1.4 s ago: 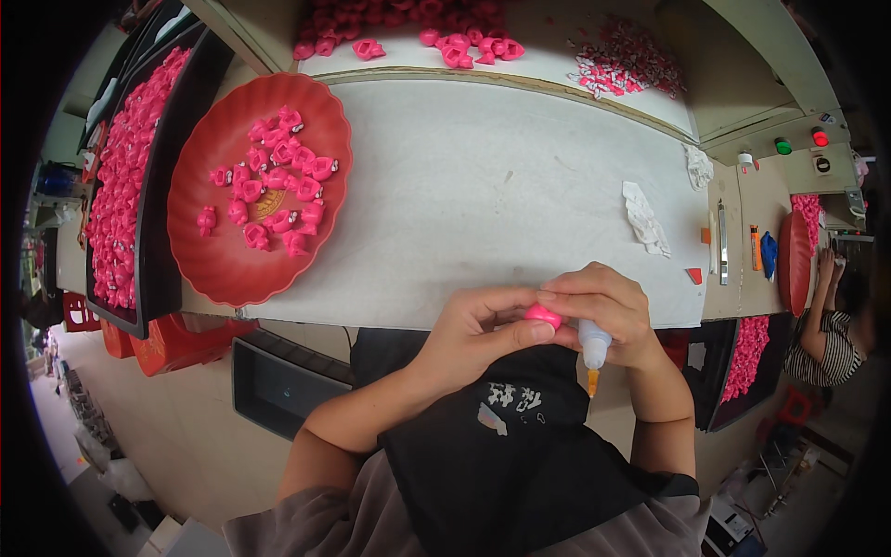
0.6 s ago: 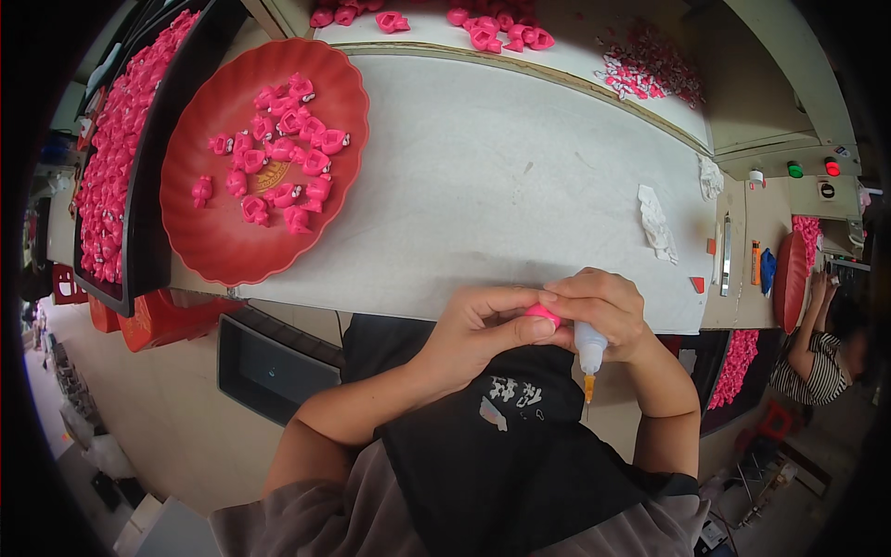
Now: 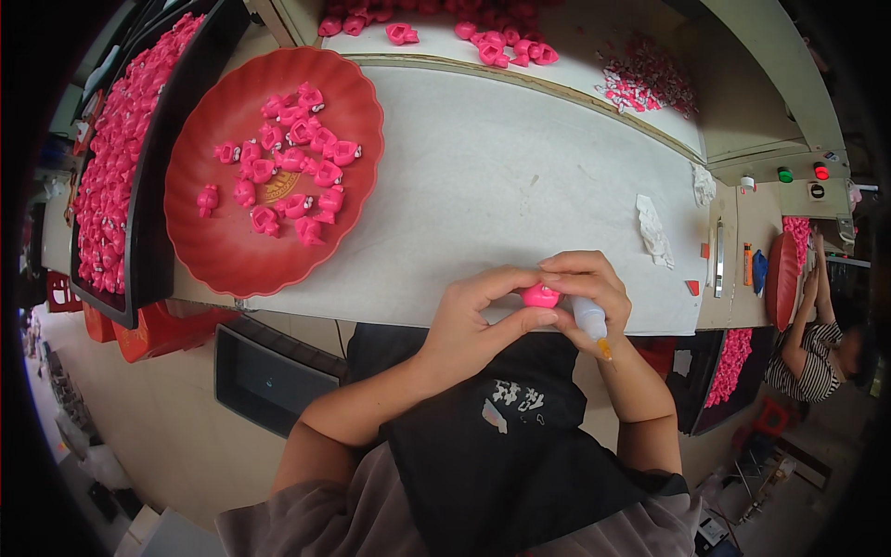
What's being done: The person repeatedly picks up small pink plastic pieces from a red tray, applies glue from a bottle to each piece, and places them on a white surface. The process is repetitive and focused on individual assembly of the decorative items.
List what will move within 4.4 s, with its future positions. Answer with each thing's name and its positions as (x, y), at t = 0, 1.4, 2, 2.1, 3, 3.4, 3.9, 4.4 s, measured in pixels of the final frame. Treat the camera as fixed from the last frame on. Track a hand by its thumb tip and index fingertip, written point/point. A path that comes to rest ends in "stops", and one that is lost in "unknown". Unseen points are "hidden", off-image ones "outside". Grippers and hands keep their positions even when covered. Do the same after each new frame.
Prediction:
glue bottle with orange needle tip: (590, 320) (640, 307) (690, 328) (690, 344) (630, 370) (631, 369) (694, 239) (639, 113)
pink plastic toy body: hidden hidden (549, 276) (549, 284) (549, 290) (551, 293) (509, 253) (515, 259)
left hand: (546, 315)/(546, 288) (536, 49)/(545, 29) (557, 293)/(563, 249) (554, 304)/(562, 265) (552, 306)/(565, 274) (554, 311)/(570, 278) (515, 275)/(525, 238) (521, 278)/(529, 244)
right hand: (534, 311)/(544, 277) (604, 293)/(629, 266) (677, 351)/(696, 311) (668, 372)/(703, 330) (584, 391)/(643, 360) (581, 391)/(641, 360) (672, 238)/(690, 219) (614, 111)/(630, 109)

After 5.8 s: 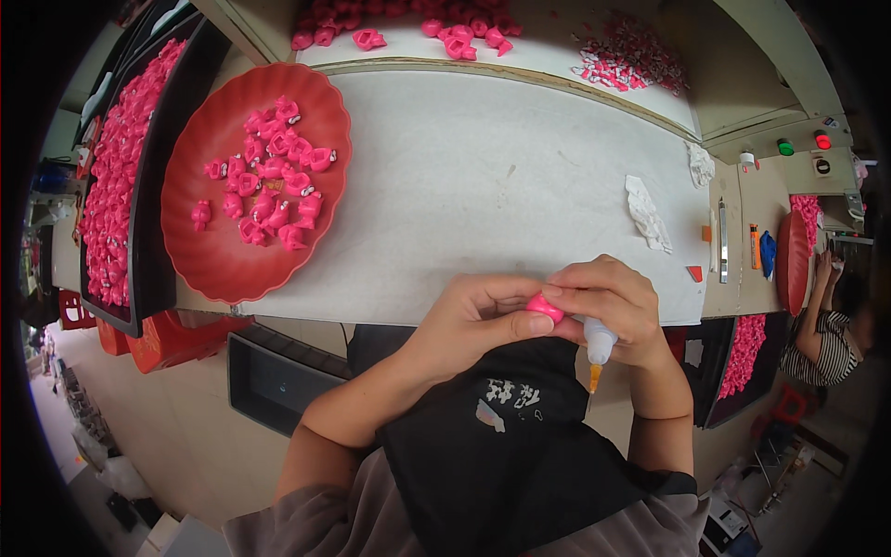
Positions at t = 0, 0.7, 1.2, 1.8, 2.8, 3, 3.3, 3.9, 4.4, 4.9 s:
glue bottle with orange needle tip: (600, 338) (601, 350) (580, 338) (575, 335) (619, 285) (620, 289) (627, 293) (652, 265) (673, 324) (613, 363)
pink plastic toy body: hidden hidden hidden hidden hidden hidden hidden (525, 243) (526, 271) (525, 280)
left hand: (549, 319)/(565, 296) (557, 340)/(569, 327) (540, 319)/(556, 311) (533, 317)/(548, 303) (314, 152)/(330, 97) (493, 39)/(501, 19) (511, 25)/(508, 21) (509, 240)/(530, 218) (531, 290)/(532, 247) (534, 300)/(539, 259)
right hand: (546, 325)/(548, 293) (553, 339)/(548, 312) (534, 334)/(532, 298) (531, 331)/(526, 295) (579, 271)/(590, 245) (579, 276)/(591, 248) (587, 282)/(601, 254) (642, 278)/(655, 245) (657, 352)/(695, 306) (564, 385)/(628, 357)

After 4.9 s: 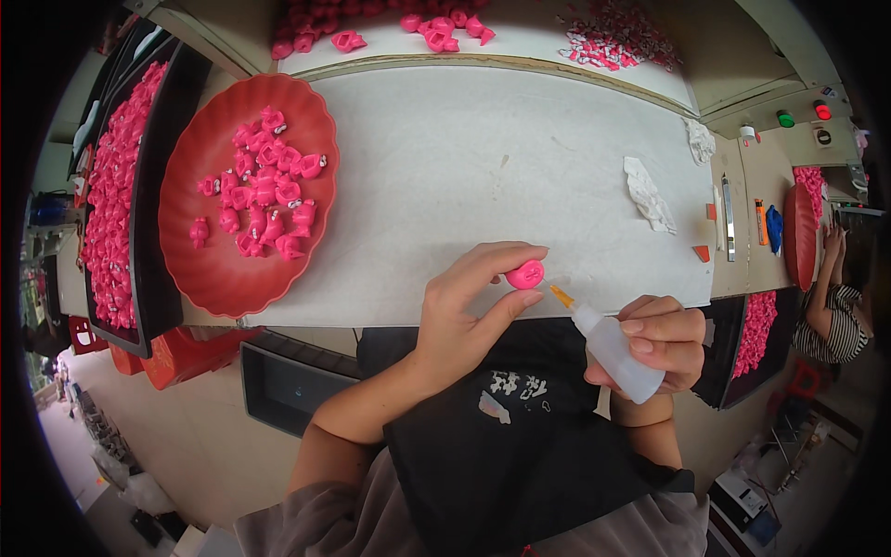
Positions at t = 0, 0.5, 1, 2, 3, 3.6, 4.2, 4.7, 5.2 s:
glue bottle with orange needle tip: (618, 355) (620, 354) (619, 353) (598, 48) (633, 247) (599, 318) (604, 326) (600, 320) (590, 302)
pink plastic toy body: (525, 273) (526, 274) (530, 275) (476, 236) (526, 263) (540, 279) (548, 300) (549, 304) (538, 294)
tiny pink and white eye piece: hidden hidden hidden hidden (568, 242) (543, 269) hidden hidden hidden
left hand: (535, 294)/(538, 251) (530, 291)/(539, 254) (533, 294)/(542, 257) (485, 252)/(486, 216) (538, 283)/(540, 244) (546, 297)/(551, 263) (555, 311)/(567, 289) (557, 314)/(570, 293) (550, 298)/(563, 293)
right hand: (570, 380)/(634, 348) (573, 379)/(631, 344) (570, 377)/(631, 344) (575, 52)/(583, 37) (571, 251)/(571, 234) (552, 293)/(557, 267) (554, 316)/(550, 286) (553, 324)/(547, 292) (542, 321)/(539, 284)

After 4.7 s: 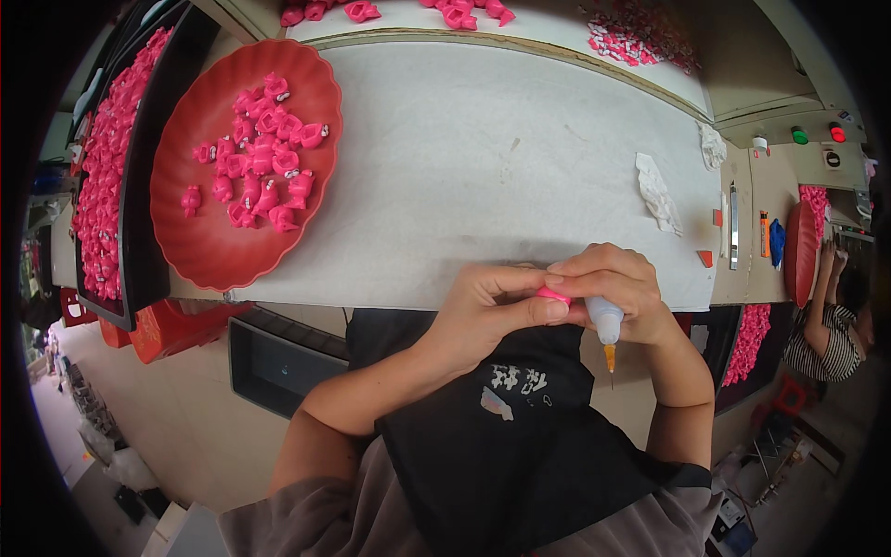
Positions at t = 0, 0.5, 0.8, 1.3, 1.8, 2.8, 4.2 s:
glue bottle with orange needle tip: (604, 316) (595, 297) (592, 291) (623, 280) (635, 287) (667, 318) (624, 327)
pink plastic toy body: (554, 295) (545, 284) (542, 278) (415, 176) (302, 100) stops
left hand: (560, 306)/(575, 286) (554, 289)/(567, 285) (548, 289)/(563, 277) (316, 170)/(308, 121) (515, 22)/(500, 8) (528, 254)/(540, 218) (531, 266)/(552, 231)
right hand: (554, 317)/(552, 283) (544, 313)/(543, 274) (539, 304)/(538, 265) (570, 273)/(582, 237) (588, 276)/(605, 242) (624, 343)/(685, 300) (581, 340)/(638, 311)

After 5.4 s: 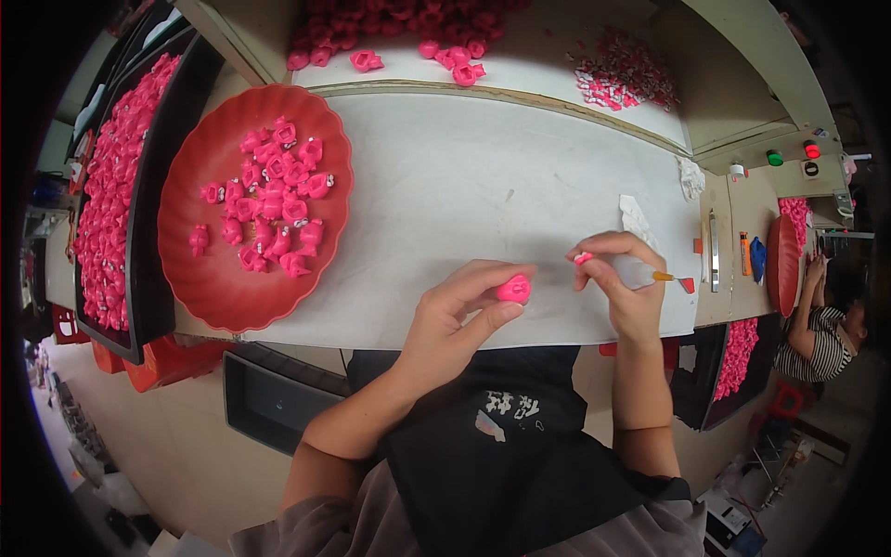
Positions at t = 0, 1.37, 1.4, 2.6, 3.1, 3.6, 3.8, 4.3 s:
glue bottle with orange needle tip: (631, 272) (596, 366) (596, 367) (594, 379) (583, 337) (597, 342) (583, 354) (573, 362)
pink plastic toy body: (512, 290) (559, 345) (559, 346) (549, 349) (533, 313) (540, 319) (546, 332) (533, 333)
tiny pink and white eye piece: (582, 258) hidden hidden hidden (545, 309) (540, 309) hidden hidden
left hand: (516, 308)/(528, 272) (556, 353)/(565, 340) (556, 353)/(566, 340) (556, 365)/(565, 345) (533, 328)/(535, 296) (535, 336)/(542, 308) (543, 343)/(551, 322) (532, 340)/(545, 322)
right hand: (582, 259)/(581, 242) (550, 357)/(551, 329) (551, 358)/(552, 329) (549, 358)/(550, 339) (534, 323)/(548, 291) (547, 332)/(560, 295) (535, 346)/(543, 312) (528, 347)/(534, 319)

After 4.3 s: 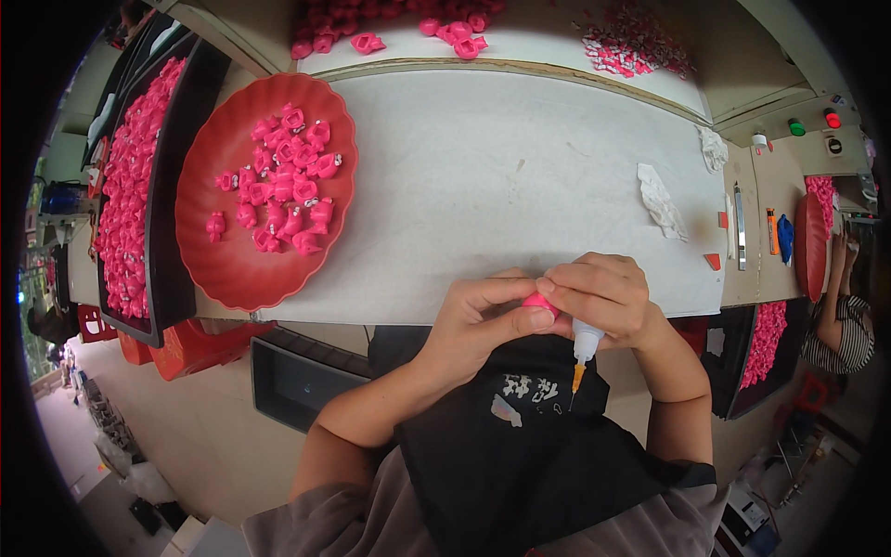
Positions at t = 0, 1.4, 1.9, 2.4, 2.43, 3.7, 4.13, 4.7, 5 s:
glue bottle with orange needle tip: (588, 337) (662, 281) (644, 271) (650, 279) (648, 279) (644, 350) (634, 350) (644, 346) (642, 348)
pink plastic toy body: (540, 304) hidden hidden hidden hidden (243, 141) stops
left hand: (544, 314)/(558, 296) (530, 8)/outside outside (559, 7)/outside (556, 5)/outside (548, 290)/(555, 250) (551, 289)/(558, 252) (554, 292)/(564, 254) (554, 292)/(565, 255)
right hand: (541, 321)/(545, 290) (623, 267)/(643, 232) (607, 262)/(621, 229) (614, 269)/(629, 237) (613, 269)/(627, 237) (599, 373)/(664, 341) (588, 370)/(649, 342) (594, 366)/(659, 338) (595, 369)/(655, 337)

